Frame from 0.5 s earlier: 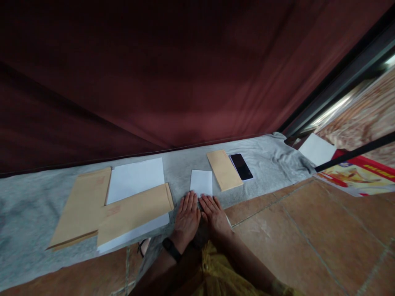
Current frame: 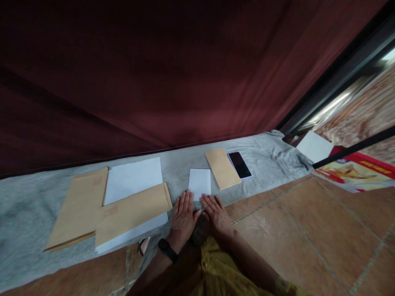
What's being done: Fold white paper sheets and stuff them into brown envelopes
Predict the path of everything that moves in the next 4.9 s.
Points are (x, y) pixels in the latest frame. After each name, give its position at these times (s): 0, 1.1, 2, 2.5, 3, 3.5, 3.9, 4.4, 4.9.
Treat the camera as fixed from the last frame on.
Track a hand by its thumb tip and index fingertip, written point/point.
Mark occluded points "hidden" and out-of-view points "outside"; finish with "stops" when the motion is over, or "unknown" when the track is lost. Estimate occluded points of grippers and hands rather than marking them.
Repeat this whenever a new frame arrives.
folded white paper: (200, 184) (201, 184) (200, 184) (200, 185) (199, 184) (200, 186) (201, 192) (209, 202) (204, 201)
left hand: (197, 210)/(192, 195) (202, 195)/(195, 181) (198, 215)/(193, 198) (190, 204)/(190, 193) (194, 194)/(194, 197) (196, 199)/(195, 202) (193, 205)/(190, 209) (186, 200)/(186, 197) (188, 204)/(187, 202)
right hand: (205, 213)/(200, 200) (210, 213)/(204, 200) (212, 215)/(205, 200) (211, 212)/(204, 200) (210, 211)/(205, 199) (213, 203)/(204, 191) (214, 193)/(209, 189) (214, 197)/(213, 198) (216, 191)/(206, 192)

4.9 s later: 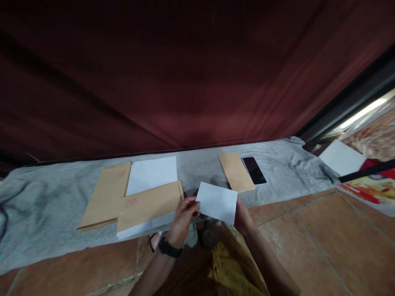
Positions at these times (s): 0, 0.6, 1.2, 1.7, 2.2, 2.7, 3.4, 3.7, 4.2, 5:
folded white paper: (217, 202) (214, 199) (215, 199) (219, 195) (220, 193) (215, 199) (215, 200) (216, 200) (216, 202) (214, 204)
brown envelope: (151, 206) (150, 206) (153, 204) (167, 204) (171, 203) (171, 204) (179, 202) (181, 203) (184, 203) (185, 202)
left hand: (201, 203)/(200, 201) (187, 215)/(182, 188) (169, 215)/(171, 184) (180, 212)/(184, 182) (184, 214)/(189, 185) (183, 215)/(190, 186) (191, 215)/(198, 186) (194, 215)/(200, 187) (197, 218)/(206, 189) (197, 218)/(206, 190)
right hand: (230, 193)/(218, 193) (222, 201)/(221, 199) (222, 201)/(221, 201) (227, 198)/(224, 197) (228, 195)/(226, 194) (222, 200)/(221, 201) (217, 199)/(216, 198) (223, 197)/(223, 197) (219, 203)/(221, 206) (214, 204)/(215, 207)

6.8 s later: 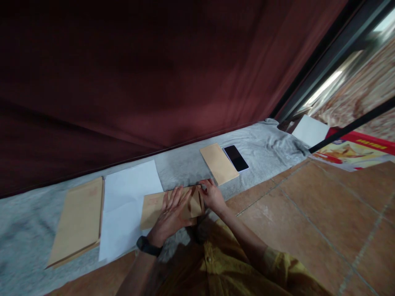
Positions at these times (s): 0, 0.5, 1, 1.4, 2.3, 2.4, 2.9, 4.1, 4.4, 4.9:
brown envelope: (172, 207) (172, 206) (193, 177) stops
left hand: (188, 219)/(191, 192) (181, 219)/(191, 201) (193, 210)/(198, 196) (193, 209)/(199, 198) (193, 204)/(195, 202) (191, 203)/(194, 201) (192, 202)/(193, 199) (195, 218)/(198, 201) (196, 218)/(194, 201) (193, 219)/(190, 203)
right hand: (200, 190)/(198, 185) (196, 193)/(198, 195) (204, 194)/(208, 194) (210, 198)/(207, 195) (209, 197)/(207, 197) (209, 197)/(207, 197) (209, 195)/(208, 197) (201, 214)/(197, 199) (204, 212)/(199, 199) (211, 209)/(207, 196)

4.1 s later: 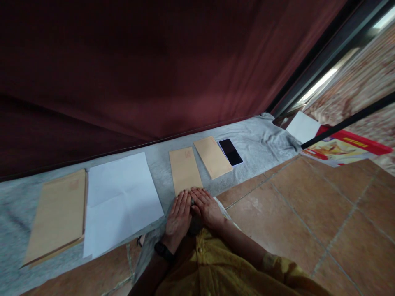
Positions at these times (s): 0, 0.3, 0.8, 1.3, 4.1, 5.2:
brown envelope: (185, 171) (185, 170) (185, 171) (186, 171) (186, 169) (173, 180)
left hand: (187, 211)/(191, 195) (187, 211)/(186, 195) (185, 213)/(182, 197) (180, 215)/(181, 197) (186, 213)/(184, 196) (182, 200)/(180, 194)
right hand: (193, 208)/(189, 193) (196, 206)/(192, 193) (204, 203)/(200, 190) (185, 214)/(183, 198) unknown

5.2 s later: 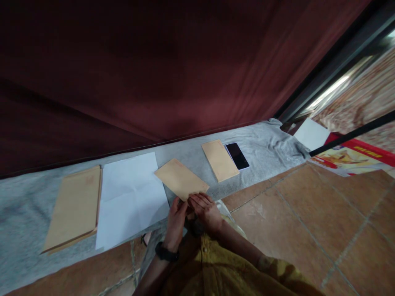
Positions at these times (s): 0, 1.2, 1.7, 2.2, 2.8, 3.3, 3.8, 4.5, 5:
brown envelope: (181, 180) (192, 172) stops
left hand: (189, 200)/(187, 194) (191, 205)/(196, 192) (189, 209)/(196, 196) (191, 211)/(199, 198) (189, 212)/(196, 198) (186, 214)/(192, 199) (188, 213)/(192, 199) stops
right hand: (194, 209)/(187, 201) (199, 206)/(193, 193) (208, 203)/(202, 192) (203, 206)/(197, 195) (209, 205)/(203, 193) (212, 200)/(207, 190) (211, 192)/(208, 185) (210, 188)/(209, 185) (206, 186)/(211, 184)

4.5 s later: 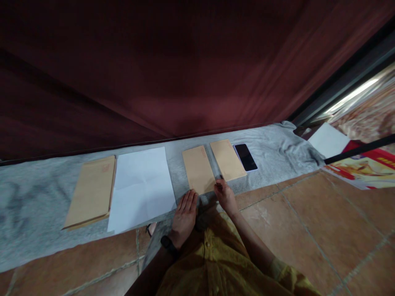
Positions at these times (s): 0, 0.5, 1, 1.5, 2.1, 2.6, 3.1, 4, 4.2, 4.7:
brown envelope: (199, 169) (200, 168) (199, 166) (199, 165) (198, 166) (198, 166) (198, 167) (198, 167) (199, 167) (214, 156)
left hand: (191, 209)/(197, 195) (192, 206)/(197, 192) (199, 199)/(202, 187) (199, 200)/(203, 188) (201, 202)/(203, 188) (197, 205)/(194, 190) (193, 199)/(194, 188) (196, 186)/(192, 185) (199, 186)/(192, 181) (201, 184)/(199, 180)
right hand: (216, 187)/(215, 184) (212, 184)/(217, 183) (211, 183)/(216, 180) (213, 184)/(213, 180) (210, 186)/(209, 177) (200, 196)/(198, 184) (209, 197)/(208, 182) (208, 192)/(206, 181) (209, 189)/(203, 177) (228, 171)/(222, 169)

